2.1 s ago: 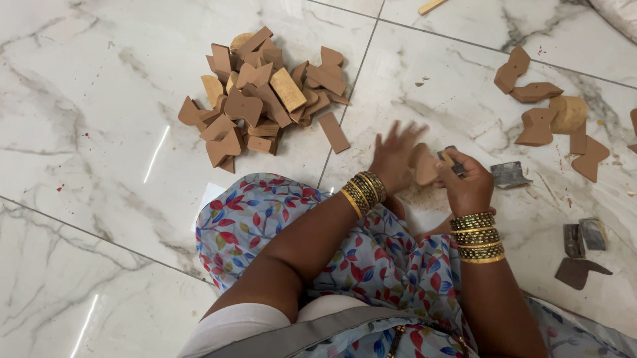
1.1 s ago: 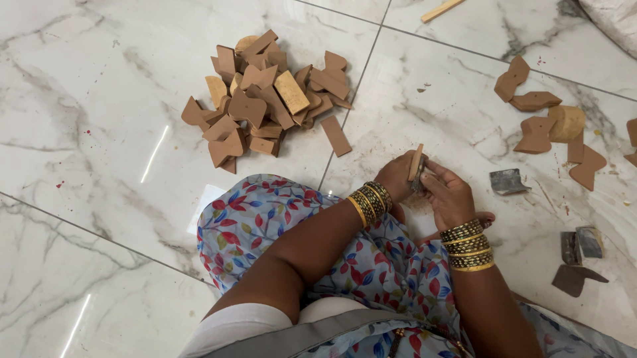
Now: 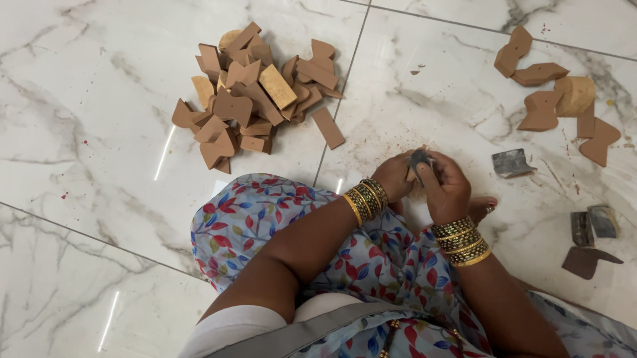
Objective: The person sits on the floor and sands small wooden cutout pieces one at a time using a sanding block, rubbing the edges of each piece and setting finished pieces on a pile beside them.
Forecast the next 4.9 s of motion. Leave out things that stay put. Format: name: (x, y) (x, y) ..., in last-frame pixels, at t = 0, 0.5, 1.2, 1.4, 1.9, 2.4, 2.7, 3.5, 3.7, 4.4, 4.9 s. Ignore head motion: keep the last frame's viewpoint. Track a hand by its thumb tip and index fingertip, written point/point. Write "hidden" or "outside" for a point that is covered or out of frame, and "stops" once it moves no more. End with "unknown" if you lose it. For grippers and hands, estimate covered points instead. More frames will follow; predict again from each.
brown wing-shaped wooden cutout: (412, 171) (415, 166) (415, 165) (421, 170) (419, 160) (421, 160) (418, 179) (412, 181) (425, 179) (416, 172) (414, 171)
small gray sanding block: (421, 163) (418, 171) (419, 167) (434, 150) (409, 179) (408, 174) (417, 163) (413, 167) (441, 148) (423, 153) (421, 157)
left hand: (419, 175)/(424, 158) (420, 179)/(422, 163) (420, 176)/(422, 161) (423, 177)/(425, 169) (427, 178)/(428, 155) (426, 174)/(424, 172) (425, 184)/(425, 181) (422, 181)/(426, 178) (425, 188)/(433, 176) (424, 177)/(421, 167) (416, 182)/(420, 161)
right hand: (421, 169)/(429, 152) (420, 170)/(421, 159) (422, 163)/(424, 158) (429, 160)/(430, 155) (416, 170)/(418, 164) (417, 161)/(420, 156) (422, 161)/(425, 157) (425, 157)/(428, 152) (443, 152)/(446, 150) (426, 157)/(428, 151) (425, 156)/(429, 150)

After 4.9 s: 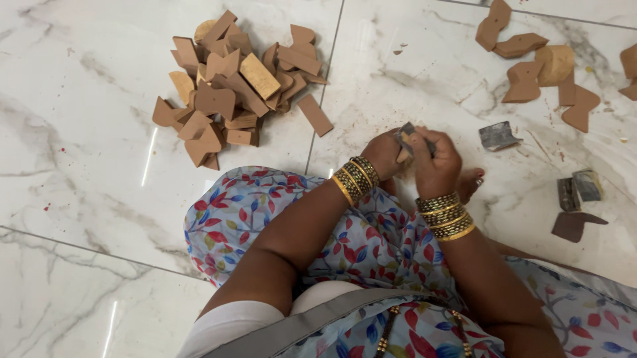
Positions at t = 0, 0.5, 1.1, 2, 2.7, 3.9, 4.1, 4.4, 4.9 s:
brown wing-shaped wooden cutout: (404, 152) (403, 156) (407, 157) (409, 155) (409, 153) (418, 154) (411, 138) (412, 154) (409, 155)
small gray sanding block: (410, 137) (404, 143) (408, 135) (407, 134) (405, 141) (428, 125) (402, 151) (417, 129) (405, 134)
left hand: (407, 163)/(409, 141) (409, 159)/(413, 145) (413, 159)/(412, 155) (417, 158)/(420, 153) (417, 153)/(421, 142) (420, 158)/(423, 151) (417, 148)/(417, 142) (417, 155)/(416, 145) (417, 155)/(416, 149)
right hand: (414, 136)/(417, 129) (414, 138)/(416, 133) (414, 137)/(416, 133) (413, 134)/(417, 133) (413, 136)/(416, 133) (425, 134)/(428, 132) (409, 147)/(413, 142) (419, 133)/(421, 130) (412, 131)/(414, 129)

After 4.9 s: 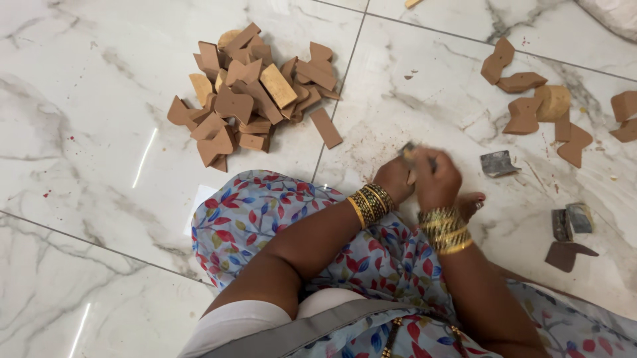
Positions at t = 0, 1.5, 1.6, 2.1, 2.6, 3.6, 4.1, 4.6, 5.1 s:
brown wing-shaped wooden cutout: (412, 174) (420, 179) (419, 165) (428, 180) (411, 158) (400, 160) (400, 178) (416, 206) (410, 208)
small gray sanding block: (411, 153) (435, 149) (413, 170) (448, 158) (444, 166) (449, 158) (434, 168) (423, 185) (413, 192)
left hand: (421, 175)/(419, 169) (424, 188)/(427, 175) (421, 183)/(423, 174) (433, 189)/(434, 178) (409, 138)/(417, 151) (407, 171)/(405, 149) (408, 190)/(406, 167) (417, 213)/(424, 191) (412, 210)/(416, 197)
right hand: (418, 151)/(420, 149) (435, 156)/(440, 154) (428, 163)/(436, 160) (454, 159)/(456, 156) (451, 164)/(444, 162) (451, 161)/(451, 151) (443, 172)/(436, 162) (428, 191)/(426, 182) (420, 192)/(418, 183)

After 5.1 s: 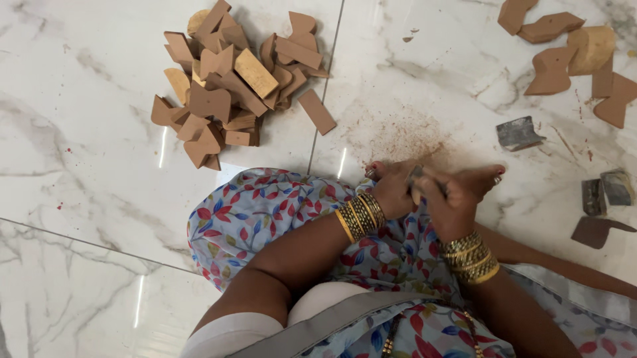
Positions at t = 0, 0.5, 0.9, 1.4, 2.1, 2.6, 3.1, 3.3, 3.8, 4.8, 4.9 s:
brown wing-shaped wooden cutout: (416, 191) (412, 173) (414, 183) (416, 177) (396, 152) (394, 157) (405, 168) (411, 167) (416, 185) stops
small gray sanding block: (417, 177) (412, 179) (415, 171) (422, 156) outside (578, 220) (495, 172) (417, 183) (420, 171) (417, 166) (424, 165)
left hand: (419, 193)/(422, 178) (421, 191)/(418, 176) (422, 188)/(420, 168) (424, 180)/(419, 164) (398, 165)/(401, 151) (397, 171)/(403, 156) (408, 173)/(412, 165) (420, 180)/(414, 169) (422, 191)/(426, 175) (424, 183)/(422, 170) (424, 181)/(427, 157)
right hand: (424, 177)/(422, 166) (424, 177)/(424, 168) (422, 173)/(420, 163) (429, 160)/(431, 153) outside outside (506, 177)/(507, 167) (429, 179)/(425, 168) (427, 175)/(426, 170) stops

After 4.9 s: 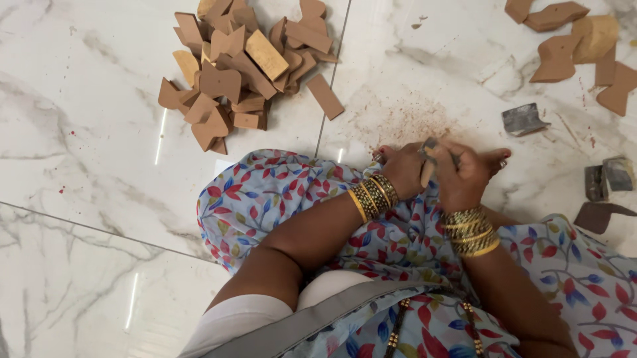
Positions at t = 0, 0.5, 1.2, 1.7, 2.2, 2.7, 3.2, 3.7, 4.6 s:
brown wing-shaped wooden cutout: (427, 171) (422, 149) (422, 150) (428, 172) (429, 173) (424, 153) (428, 160) (435, 176) (428, 157)
small gray sanding block: (431, 149) (415, 165) (414, 170) (435, 147) (439, 148) (415, 172) (420, 161) (442, 142) (425, 164)
left hand: (430, 167)/(433, 143) (435, 164)/(429, 157) (431, 170)/(427, 155) (434, 171)/(433, 158) (428, 176)/(434, 156) (430, 168)/(423, 152) (431, 169)/(433, 148) (434, 175)/(437, 162) (433, 169)/(429, 153)

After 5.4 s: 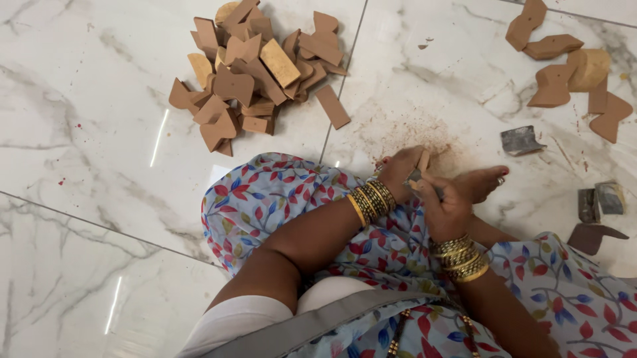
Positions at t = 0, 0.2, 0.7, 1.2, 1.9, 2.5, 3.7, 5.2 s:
brown wing-shaped wooden cutout: (423, 163) (431, 186) (426, 167) (426, 179) (426, 170) (429, 187) (425, 166) (262, 57)
small gray sanding block: (415, 181) (438, 159) (415, 182) (423, 168) (418, 175) (439, 163) (459, 149) (462, 159)
left hand: (435, 178)/(424, 173) (432, 188)/(434, 171) (431, 181)/(427, 172) (432, 181)/(430, 169) (431, 181)/(429, 170) (435, 189)/(436, 169) (433, 176)/(440, 163) (318, 68)/(310, 57)
right hand: (429, 172)/(434, 168) (437, 168)/(445, 166) (430, 172)/(440, 165) (430, 171)/(437, 162) (431, 167)/(431, 164) (438, 167)/(445, 163) (471, 145)/(467, 144) (462, 158)/(466, 149)

